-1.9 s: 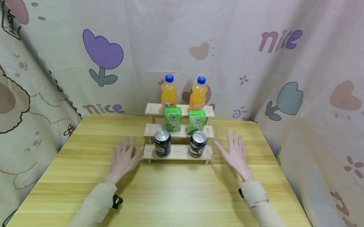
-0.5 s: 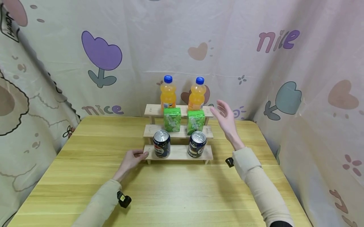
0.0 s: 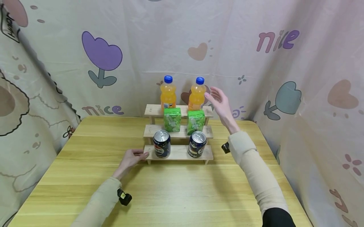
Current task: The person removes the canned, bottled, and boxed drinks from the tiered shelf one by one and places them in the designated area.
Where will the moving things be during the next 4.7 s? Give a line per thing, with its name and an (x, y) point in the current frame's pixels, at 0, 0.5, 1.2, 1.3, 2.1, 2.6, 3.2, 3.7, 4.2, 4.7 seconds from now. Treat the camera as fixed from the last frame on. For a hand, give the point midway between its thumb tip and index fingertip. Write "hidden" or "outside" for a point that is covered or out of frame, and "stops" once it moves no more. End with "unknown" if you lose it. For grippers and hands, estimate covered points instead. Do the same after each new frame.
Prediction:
orange soda bottle with blue cap: (197, 96) (197, 96) (197, 96) (197, 96) (224, 97) (238, 112) (240, 125) (238, 130) stops
right hand: (205, 90) (196, 81) (193, 81) (193, 81) (224, 81) (239, 99) (240, 113) (239, 119) (240, 120) (243, 109)

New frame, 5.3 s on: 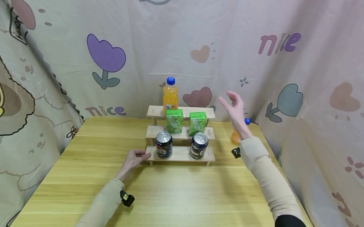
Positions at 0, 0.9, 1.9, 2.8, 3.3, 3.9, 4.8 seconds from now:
orange soda bottle with blue cap: (171, 96) (171, 96) (171, 97) (185, 91) (212, 88) (228, 103) (225, 127)
right hand: (222, 94) (176, 81) (163, 82) (182, 74) (212, 72) (228, 88) (226, 115)

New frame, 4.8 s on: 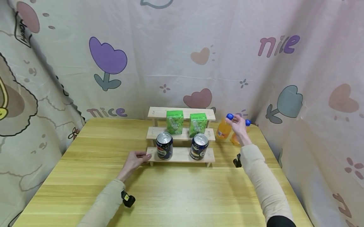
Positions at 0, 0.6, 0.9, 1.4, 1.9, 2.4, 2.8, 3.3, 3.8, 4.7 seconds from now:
green drink carton: (198, 124) (198, 124) (198, 124) (198, 124) (198, 124) (197, 124) (199, 124) (206, 123) (221, 126) (243, 139)
right hand: (226, 117) (225, 120) (225, 119) (218, 111) (201, 115) (197, 116) (199, 117) (211, 117) (228, 121) (248, 136)

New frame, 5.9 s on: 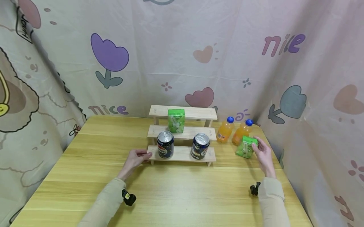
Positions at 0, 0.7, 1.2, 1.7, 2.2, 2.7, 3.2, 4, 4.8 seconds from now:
green drink carton: (176, 121) (176, 121) (176, 121) (176, 121) (176, 121) (176, 121) (177, 121) (191, 119) (220, 125)
right hand: (251, 140) (252, 136) (229, 125) (202, 122) (186, 120) (178, 116) (175, 115) (193, 113) (226, 122)

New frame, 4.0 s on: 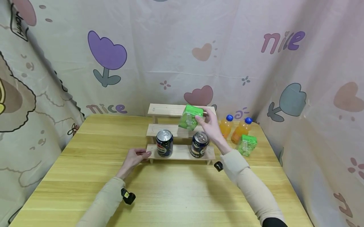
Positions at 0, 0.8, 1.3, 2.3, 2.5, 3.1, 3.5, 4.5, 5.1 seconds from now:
green drink carton: (191, 118) (220, 124) (230, 129) (226, 140) stops
right hand: (193, 112) (225, 120) (235, 125) (227, 133) (226, 134) (229, 135) (222, 132) (196, 141) (195, 142)

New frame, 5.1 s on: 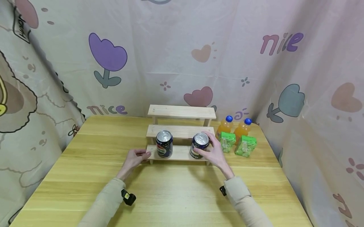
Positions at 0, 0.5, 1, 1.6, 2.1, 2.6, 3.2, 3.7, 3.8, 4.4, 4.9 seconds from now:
black Pepsi can: (200, 146) (211, 147) (229, 150) (243, 154) stops
black Pepsi can: (164, 144) (164, 144) (164, 144) (164, 144) (164, 144) (164, 144) (164, 144) (164, 144) (164, 144) (165, 144) (173, 142)
right hand: (195, 142) (208, 143) (228, 146) (243, 150) (244, 153) (247, 149) (209, 137) (172, 139) (168, 140) (158, 139) (166, 137)

